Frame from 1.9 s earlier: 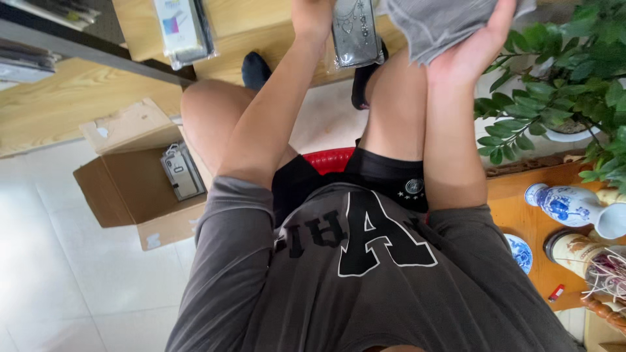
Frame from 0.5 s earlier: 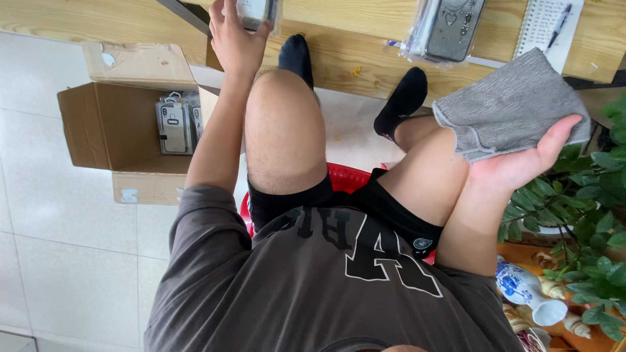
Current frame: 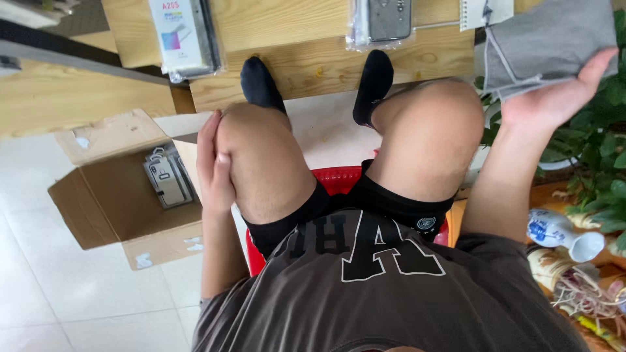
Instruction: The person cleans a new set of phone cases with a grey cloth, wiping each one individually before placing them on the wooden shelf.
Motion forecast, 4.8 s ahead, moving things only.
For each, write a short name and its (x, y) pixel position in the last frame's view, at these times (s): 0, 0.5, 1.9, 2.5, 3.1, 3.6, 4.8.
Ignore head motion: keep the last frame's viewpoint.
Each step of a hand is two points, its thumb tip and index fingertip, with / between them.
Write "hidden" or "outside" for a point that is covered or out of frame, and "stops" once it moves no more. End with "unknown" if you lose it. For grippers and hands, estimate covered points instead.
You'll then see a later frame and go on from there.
grey cloth: (548, 44) (437, 2) (495, 14) (441, 98) (447, 95) (425, 97) (362, 121)
clear A20S phone case in wrapper: (178, 29) (178, 29) (172, 40) (160, 91) (290, 112) (300, 103) hidden
left hand: (222, 157)/(217, 119) (297, 157)/(280, 132) (196, 40)/(141, 29) (178, 110)/(174, 94) (300, 156)/(285, 108) (268, 131)/(296, 69) (328, 172)/(377, 127)
right hand: (605, 58)/(580, 14) outside (525, 17)/(529, 31) (485, 106)/(474, 79) (492, 107)/(484, 74) (443, 122)/(443, 105) (353, 160)/(390, 100)

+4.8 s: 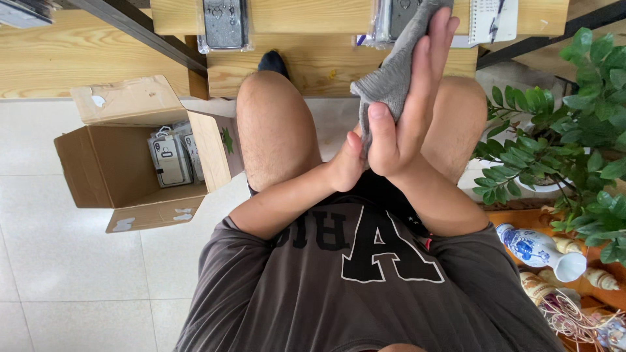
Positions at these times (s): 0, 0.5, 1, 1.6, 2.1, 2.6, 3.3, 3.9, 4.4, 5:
grey cloth: (393, 70) (359, 93) (396, 79) (378, 82) (396, 89) (361, 125) (364, 105) (397, 102) (401, 98) (433, 84)
clear A20S phone case in wrapper: hidden (361, 55) (364, 108) (353, 108) (354, 100) (315, 93) (293, 88) (322, 90) (328, 78) (363, 93)
left hand: (346, 136)/(394, 103) (297, 114)/(360, 59) (376, 130)/(380, 86) (354, 119)/(352, 130) (361, 121)/(370, 107) (302, 82)/(300, 62) (270, 89)/(269, 59) (340, 103)/(326, 73) (335, 96)/(335, 62) (359, 91)/(349, 73)
right hand: (379, 112)/(424, 49) (345, 140)/(366, 97) (403, 113)/(405, 64) (388, 129)/(373, 83) (404, 105)/(408, 57) (366, 128)/(372, 96) (371, 112)/(373, 80) (409, 105)/(394, 90) (412, 101)/(402, 87) (452, 81)/(443, 54)

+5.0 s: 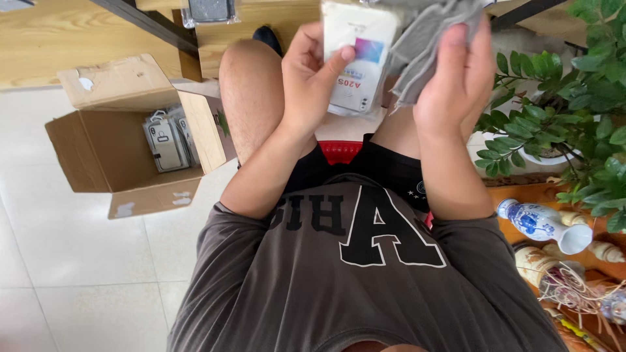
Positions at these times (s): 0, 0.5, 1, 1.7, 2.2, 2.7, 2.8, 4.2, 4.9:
grey cloth: (430, 44) (360, 91) (386, 59) (305, 94) (397, 17) (446, 48) (446, 56) (405, 61) (367, 64)
clear A20S phone case in wrapper: (357, 61) (321, 59) (332, 35) (353, 31) (361, 80) (346, 87) (336, 84) (359, 82) (347, 87)
left hand: (352, 58)/(341, 39) (308, 46)/(297, 37) (285, 51)/(327, 4) (270, 69)/(320, 2) (334, 134)/(349, 34) (342, 108)/(355, 37) (330, 101)/(340, 38) (345, 109)/(369, 76) (341, 108)/(354, 94)
right hand: (451, 39)/(442, 9) (361, 105)/(369, 68) (409, 84)/(403, 59) (302, 148)/(290, 88) (405, 21)/outside (467, 52)/(438, 32) (475, 55)/(452, 39) (396, 65)/(387, 28) (368, 76)/(356, 40)

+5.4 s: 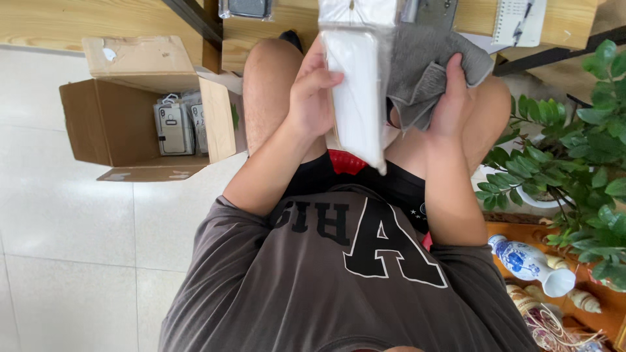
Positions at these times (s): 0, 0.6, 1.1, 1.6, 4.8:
grey cloth: (432, 70) (418, 80) (429, 81) (455, 68) (492, 107)
clear A20S phone case in wrapper: (356, 90) (335, 94) (359, 84) (374, 84) outside
left hand: (342, 82)/(346, 37) (337, 57)/(364, 58) (335, 77)/(397, 41) (363, 64)/(399, 55) unknown
right hand: (460, 63)/(457, 54) (445, 66)/(446, 55) (447, 64)/(431, 55) (448, 79)/(467, 55) (549, 103)/(539, 77)

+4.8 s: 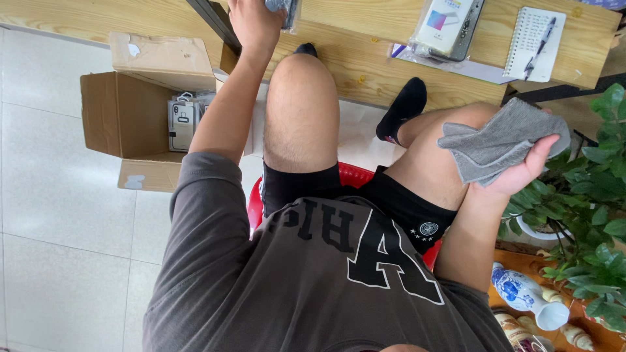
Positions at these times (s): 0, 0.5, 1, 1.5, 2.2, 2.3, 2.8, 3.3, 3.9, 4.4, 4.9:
grey cloth: (501, 140) (494, 138) (497, 137) (493, 125) (489, 128) (491, 132) (487, 127) (487, 122) (408, 89) (392, 118) (404, 79)
black-edged glitter phone case in zip bag: hidden (288, 4) (261, 10) (352, 49) (464, 75) (459, 79) (412, 69) (410, 76) (390, 80) (400, 71) (388, 54)
right hand: (556, 142)/(548, 116) (547, 137)/(537, 113) (548, 141)/(536, 115) (541, 138)/(522, 104) (532, 138)/(521, 114) (533, 139)/(522, 117) (526, 140)/(514, 112) (525, 139)/(513, 111) (378, 114)/(388, 73) (356, 146)/(359, 119) (362, 114)/(375, 72)

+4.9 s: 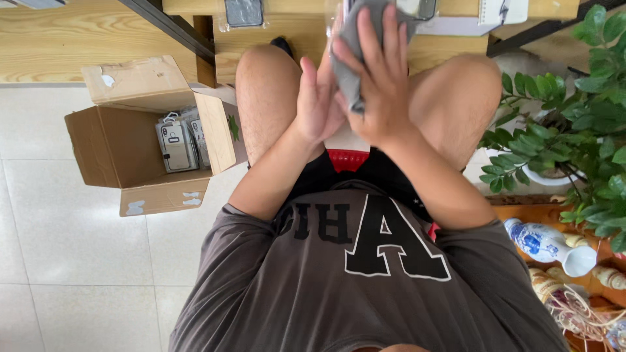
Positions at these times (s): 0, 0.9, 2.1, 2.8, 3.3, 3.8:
grey cloth: (367, 47) (349, 68) (438, 61) (399, 83) (365, 65) (368, 107)
black-edged glitter phone case in zip bag: (344, 24) (334, 37) (337, 46) (343, 52) (359, 128) (351, 62)
left hand: (303, 62)/(348, 25) (281, 48)/(329, 8) (357, 74)/(358, 65) (357, 88)/(353, 68) (361, 109)/(368, 86) (334, 67)/(335, 41)
right hand: (334, 94)/(336, 47) (326, 105)/(323, 68) (462, 52)/(470, 41) (394, 87)/(399, 56) (351, 81)/(339, 50) (339, 147)/(336, 117)

